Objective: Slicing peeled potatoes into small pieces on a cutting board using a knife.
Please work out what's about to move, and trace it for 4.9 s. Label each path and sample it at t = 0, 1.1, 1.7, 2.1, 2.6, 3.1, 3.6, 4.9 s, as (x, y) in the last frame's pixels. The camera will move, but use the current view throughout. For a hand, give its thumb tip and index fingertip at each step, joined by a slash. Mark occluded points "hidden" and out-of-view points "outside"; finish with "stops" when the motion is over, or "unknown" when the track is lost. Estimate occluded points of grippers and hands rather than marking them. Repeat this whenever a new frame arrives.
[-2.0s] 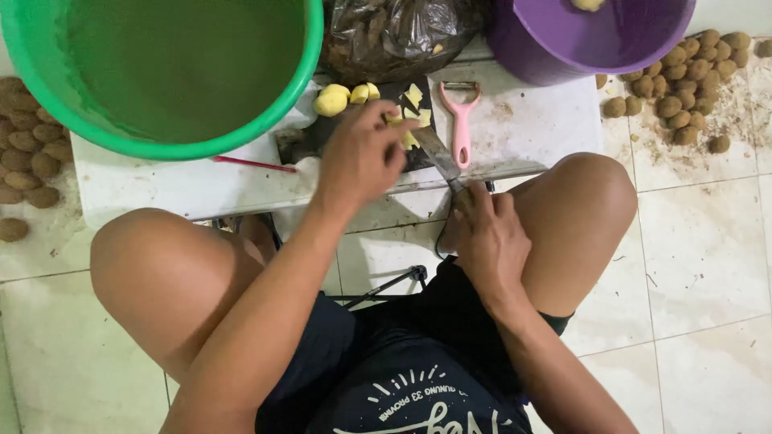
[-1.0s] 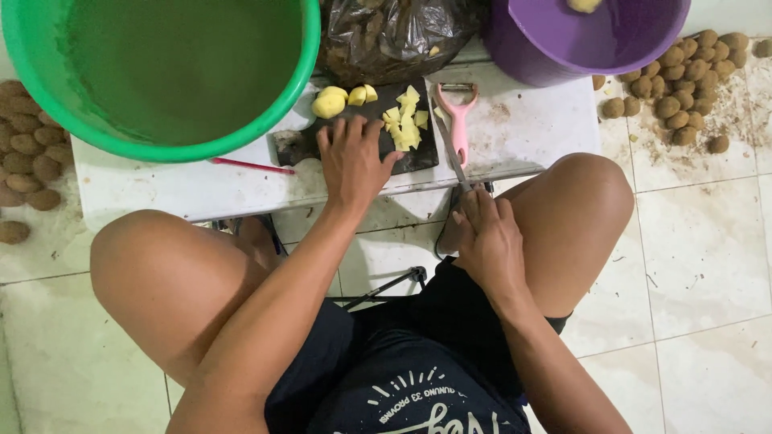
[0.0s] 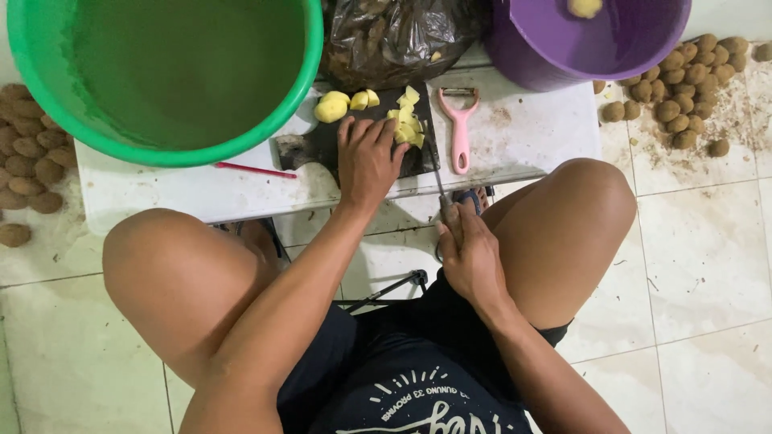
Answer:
kitchen knife: (440, 184) (457, 182) (426, 192) (415, 182) (423, 182) (420, 182) (415, 183) (404, 186)
peeled potato chunk: (373, 98) (373, 98) (374, 97) (373, 98) (374, 117) (382, 131) (375, 139) (380, 139)
left hand: (407, 144)/(392, 121) (421, 139)/(421, 134) (360, 113)/(371, 79) (370, 110)/(371, 91) (382, 126)/(368, 112) (377, 143)/(376, 144) (375, 145)/(379, 118) (380, 143)/(380, 143)
right hand: (438, 227)/(454, 205) (473, 226)/(482, 194) (439, 238)/(449, 209) (425, 228)/(436, 201) (432, 227)/(442, 201) (428, 226)/(440, 202) (426, 225)/(437, 200) (415, 231)/(423, 204)

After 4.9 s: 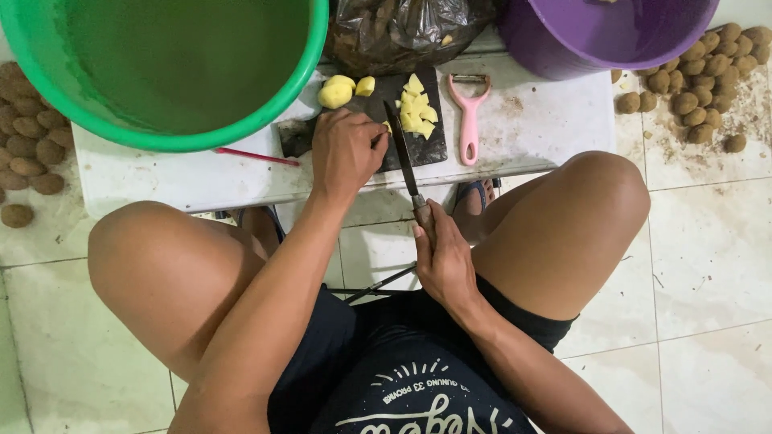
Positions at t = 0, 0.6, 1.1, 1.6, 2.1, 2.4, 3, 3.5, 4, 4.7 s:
kitchen knife: (409, 177) (406, 178) (409, 190) (411, 182) (408, 182) (405, 178) (412, 197) (422, 203) (414, 193) (410, 192)
right hand: (420, 225)/(429, 197) (412, 226)/(423, 199) (417, 237)/(429, 209) (418, 230)/(430, 201) (415, 234)/(427, 203) (413, 229)/(424, 201) (420, 244)/(433, 220) (431, 250)/(441, 227) (421, 243)/(432, 217) (420, 241)/(430, 217)

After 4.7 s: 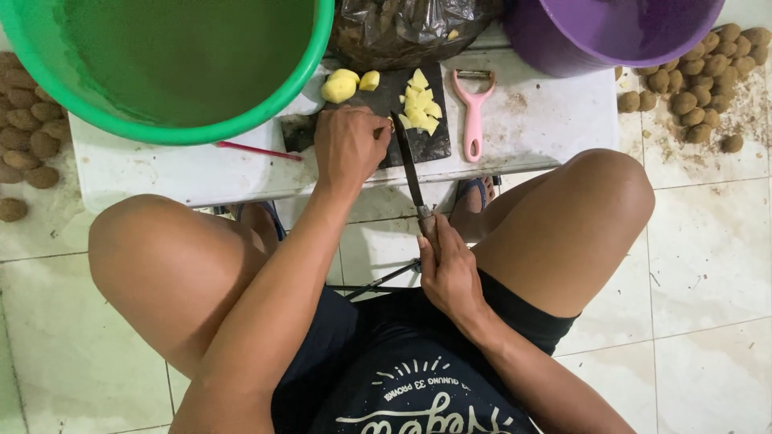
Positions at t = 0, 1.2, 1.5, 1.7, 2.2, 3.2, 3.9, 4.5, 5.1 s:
kitchen knife: (414, 188) (423, 190) (417, 190) (416, 189) (412, 194) (408, 187) (417, 203) (414, 196) (408, 187)
right hand: (424, 238)/(434, 213) (431, 240)/(442, 216) (427, 239)/(437, 214) (425, 240)/(438, 215) (414, 240)/(428, 214) (412, 237)/(427, 211) (424, 255)/(437, 230) (422, 245)/(434, 220) (412, 237)/(426, 208)

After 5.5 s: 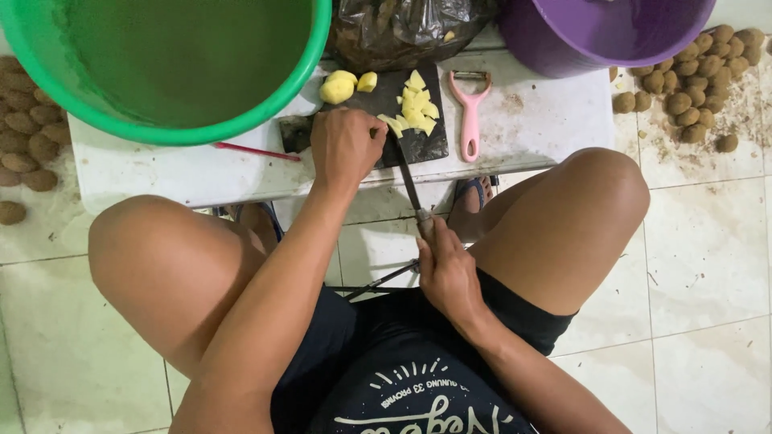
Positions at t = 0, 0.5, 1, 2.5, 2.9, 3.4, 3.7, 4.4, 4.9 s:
right hand: (419, 243)/(432, 218) (424, 233)/(439, 208) (426, 234)/(440, 208) (419, 239)/(428, 201) (417, 239)/(424, 202) (415, 241)/(421, 202) (431, 241)/(440, 204) (408, 241)/(415, 205) (420, 249)/(428, 214)

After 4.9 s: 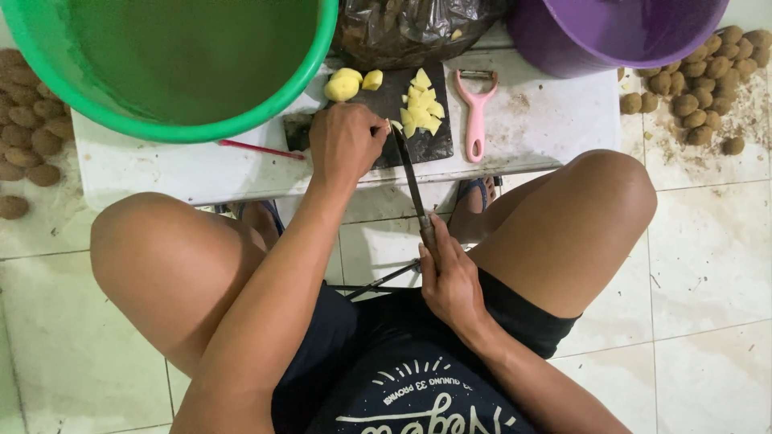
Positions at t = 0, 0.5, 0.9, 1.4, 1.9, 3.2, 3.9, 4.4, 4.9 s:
kitchen knife: (416, 198) (410, 193) (404, 185) (407, 191) (410, 194) (412, 194) (406, 187) (412, 197) (406, 194)
right hand: (423, 249)/(431, 213) (416, 244)/(427, 209) (408, 237)/(416, 201) (410, 244)/(419, 206) (419, 244)/(430, 209) (422, 245)/(432, 212) (414, 237)/(420, 203) (422, 246)/(433, 212) (417, 247)/(424, 212)

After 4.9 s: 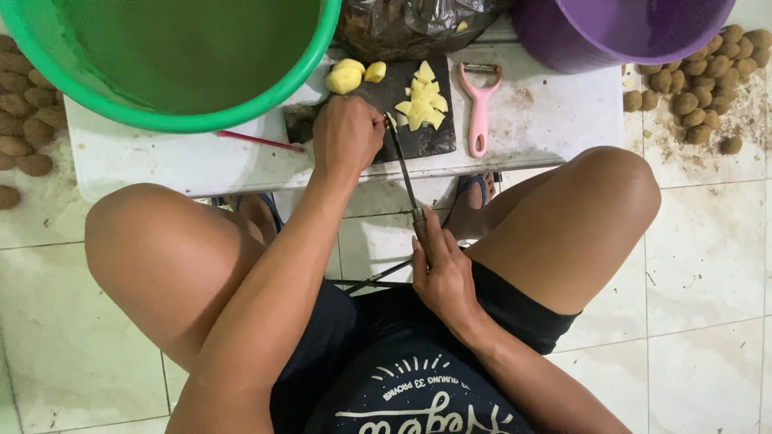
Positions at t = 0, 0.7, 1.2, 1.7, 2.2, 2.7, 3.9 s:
left hand: (373, 117)/(376, 138) (378, 123)/(384, 124) (378, 116)/(374, 131) (378, 122)/(380, 129) (376, 125)/(373, 132) (377, 121)/(375, 136) (378, 124)/(382, 123)

